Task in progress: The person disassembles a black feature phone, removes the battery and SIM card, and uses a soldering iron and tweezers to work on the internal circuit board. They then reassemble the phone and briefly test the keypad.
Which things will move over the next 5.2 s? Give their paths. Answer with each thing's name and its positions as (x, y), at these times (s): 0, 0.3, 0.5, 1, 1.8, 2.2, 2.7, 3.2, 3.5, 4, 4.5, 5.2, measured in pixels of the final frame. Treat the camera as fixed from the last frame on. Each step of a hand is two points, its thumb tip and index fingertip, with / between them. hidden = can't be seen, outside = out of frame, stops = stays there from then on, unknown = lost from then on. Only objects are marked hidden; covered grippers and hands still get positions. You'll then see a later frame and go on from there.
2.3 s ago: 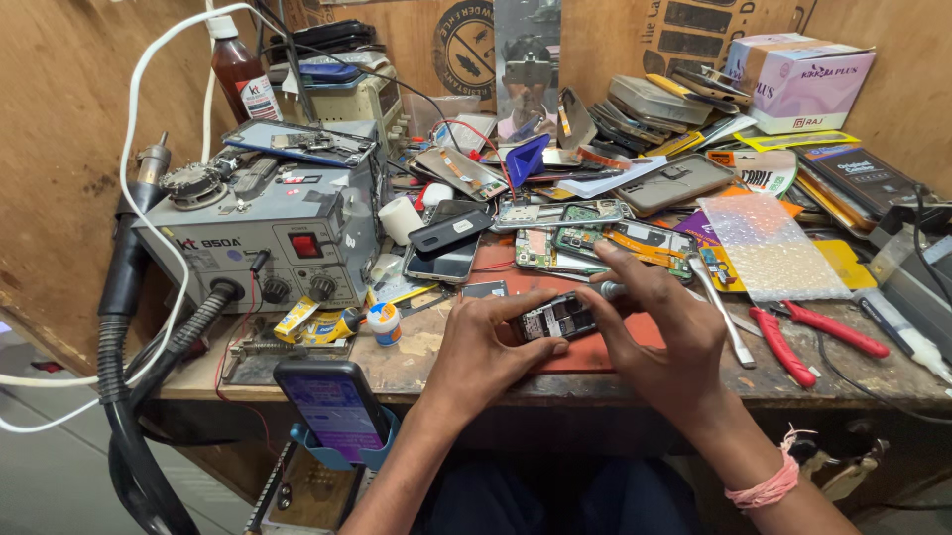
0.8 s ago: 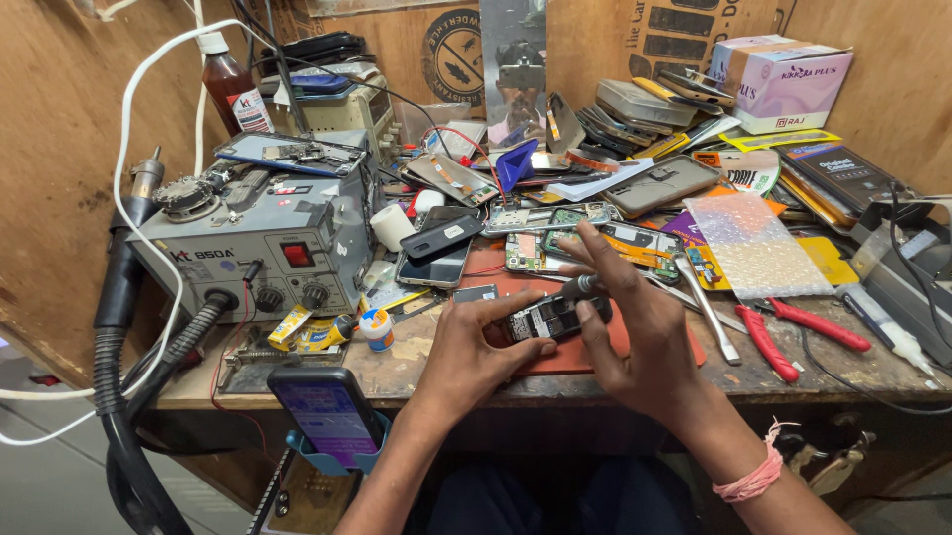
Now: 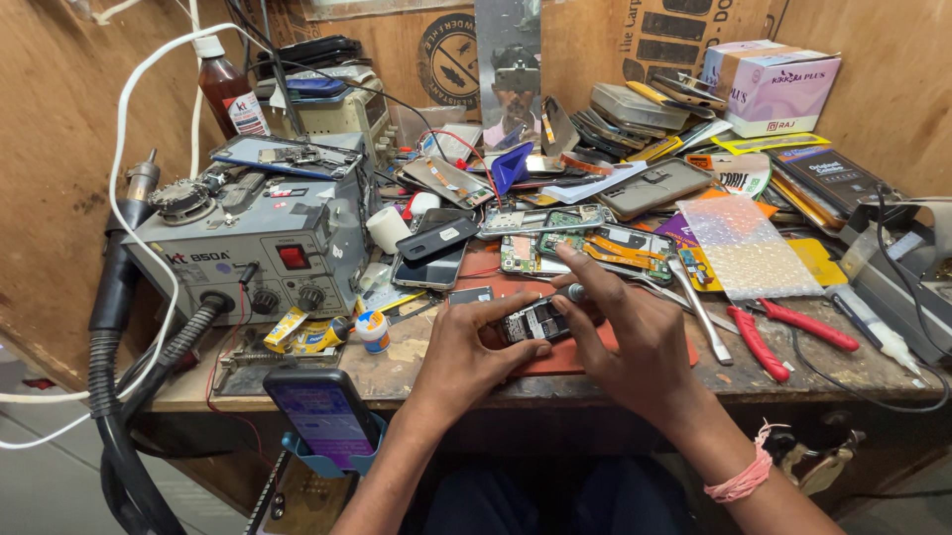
right hand: (560, 301)/(568, 241) (574, 305)/(583, 231) (570, 306)/(580, 235) (573, 310)/(580, 236) (571, 306)/(581, 237) (561, 297)/(577, 234) (558, 299)/(576, 236) (562, 294)/(583, 233) (570, 302)/(577, 236) (575, 300)/(584, 230) (571, 297)/(597, 222) (557, 294)/(579, 225)

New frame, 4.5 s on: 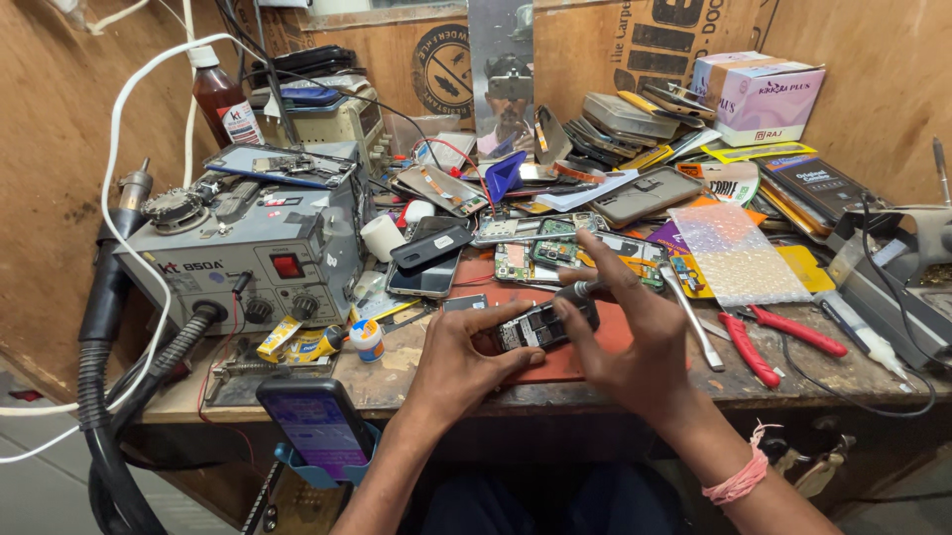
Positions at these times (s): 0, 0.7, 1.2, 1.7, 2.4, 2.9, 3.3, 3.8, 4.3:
grey precision screwdriver: (577, 291) (574, 292) (568, 296) (564, 297) (611, 268) (627, 266) (611, 273) (583, 312) (582, 318)
left hand: (540, 357)/(528, 302) (541, 357)/(533, 302) (536, 358)/(525, 303) (537, 355)/(527, 305) (528, 332)/(520, 305) (528, 335)/(522, 314) (521, 326)/(519, 302) (527, 333)/(524, 299) (526, 332)/(521, 304)
right hand: (565, 304)/(590, 231) (552, 301)/(573, 234) (556, 306)/(566, 247) (558, 306)/(566, 238) (603, 270)/(636, 213) (619, 267)/(662, 210) (596, 296)/(594, 252) (544, 327)/(541, 298) (543, 332)/(543, 307)

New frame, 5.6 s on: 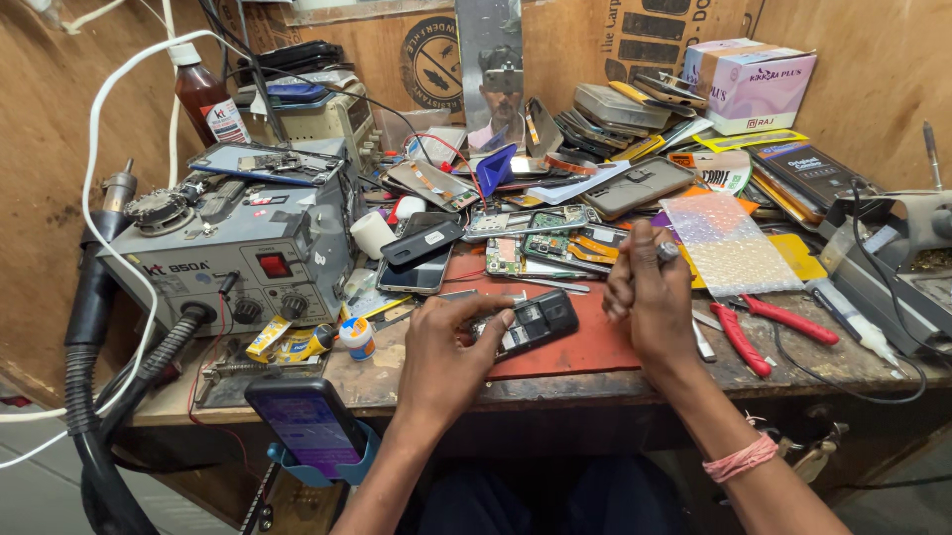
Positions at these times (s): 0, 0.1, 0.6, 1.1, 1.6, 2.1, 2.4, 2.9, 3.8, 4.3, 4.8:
black feature phone: (527, 322) (526, 324) (527, 293) (526, 304) (525, 307) (524, 312) (524, 312) (513, 318) (528, 326) stops
grey precision screwdriver: (659, 257) (649, 255) (616, 295) (620, 308) (617, 309) (614, 311) (613, 309) (632, 278) (588, 256) (585, 264) (572, 267)
left hand: (509, 316)/(505, 300) (512, 319)/(506, 304) (496, 312)/(494, 288) (507, 317)/(503, 296) (505, 318)/(504, 299) (503, 321)/(504, 299) (514, 323)/(512, 298) (506, 312)/(495, 292) (523, 352)/(508, 274) (526, 357)/(488, 242) (524, 358)/(497, 250)
right hand: (642, 225)/(623, 256) (624, 254)/(625, 252) (548, 314)/(550, 282) (542, 321)/(537, 288) (542, 329)/(535, 286) (541, 337)/(529, 293) (546, 332)/(530, 287) (662, 222)/(614, 259) (577, 273)/(612, 200) (573, 280)/(599, 205) (556, 291)/(578, 209)

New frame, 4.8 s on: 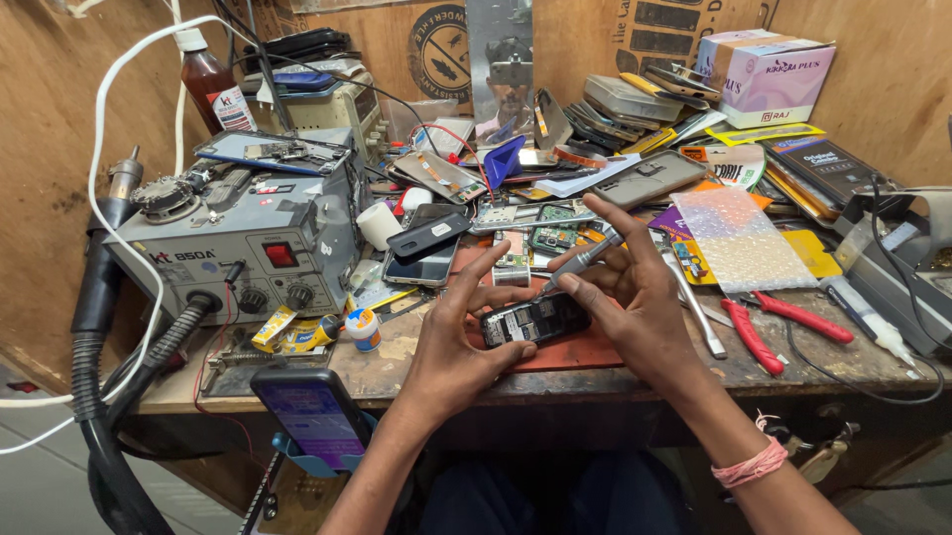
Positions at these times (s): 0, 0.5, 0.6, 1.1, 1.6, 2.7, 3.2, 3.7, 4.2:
grey precision screwdriver: (582, 260) (546, 276) (548, 273) (542, 268) (585, 245) (543, 270) (540, 261) (526, 266) (534, 265)
left hand: (531, 352)/(505, 242) (529, 346)/(509, 243) (530, 346)/(507, 241) (503, 328)/(485, 274) (542, 350)/(512, 306) (537, 344)/(511, 300) (540, 343)/(513, 300) (537, 344)/(513, 307) (540, 345)/(513, 310)
right hand: (564, 284)/(589, 201) (539, 296)/(543, 213) (536, 291)/(547, 212) (536, 287)/(544, 200) (566, 262)/(610, 183) (520, 289)/(539, 218) (510, 279)/(517, 201) (516, 273)/(511, 207) (534, 269)/(522, 213)

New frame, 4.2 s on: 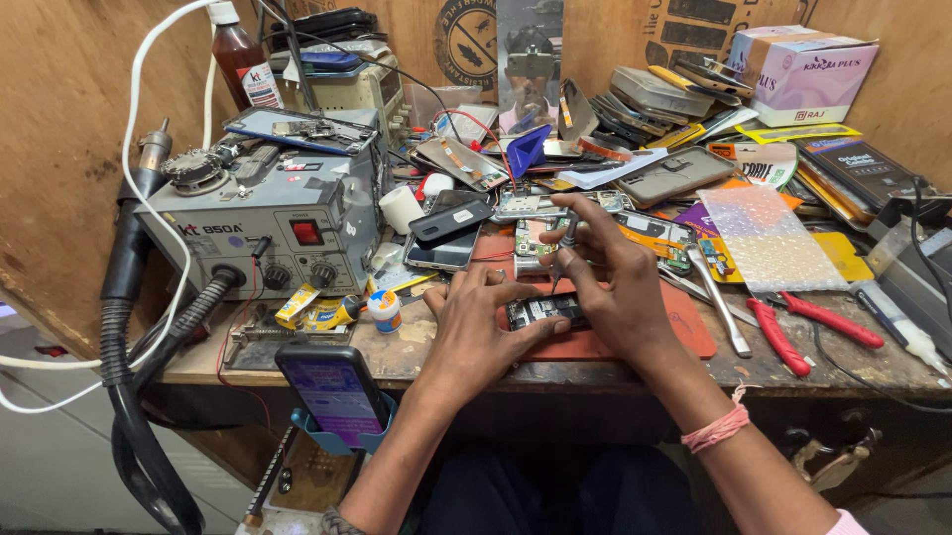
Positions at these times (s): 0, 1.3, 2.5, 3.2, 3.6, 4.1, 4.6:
left hand: (563, 331)/(537, 295) (565, 331)/(538, 297) (564, 330)/(538, 294) (565, 329)/(537, 297) (566, 331)/(536, 294) (565, 331)/(536, 294) (529, 281)/(520, 261)

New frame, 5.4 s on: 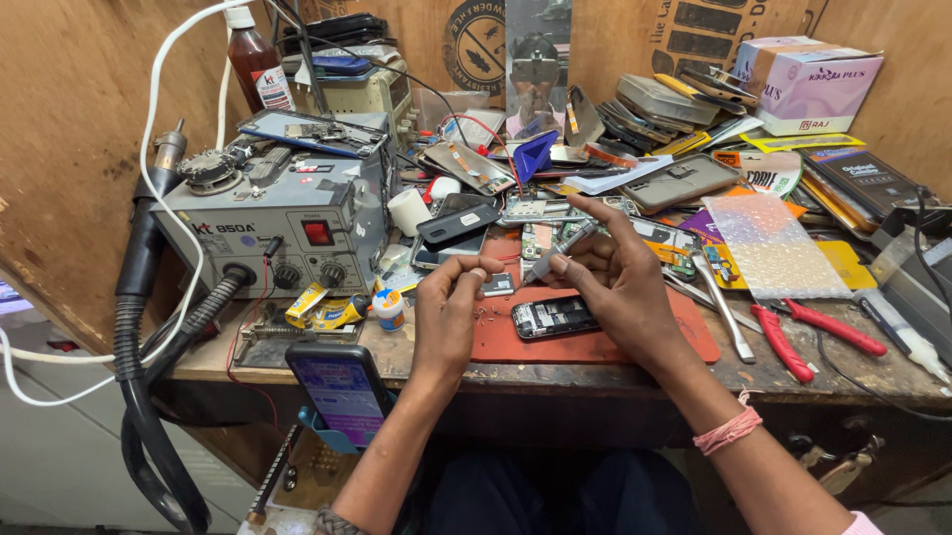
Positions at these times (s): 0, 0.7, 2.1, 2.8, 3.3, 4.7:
grey precision screwdriver: (553, 257) (551, 255) (529, 278) (538, 271) (610, 241) (621, 239)
left hand: (478, 269)/(500, 272) (475, 272)/(499, 270) (458, 281)/(480, 264) (467, 279)/(486, 265) (568, 335)/(548, 293) (549, 341)/(549, 288)
right hand: (555, 262)/(570, 196) (553, 265)/(559, 198) (542, 284)/(533, 229) (547, 275)/(539, 228) (610, 236)/(630, 200) (649, 220)/(638, 225)

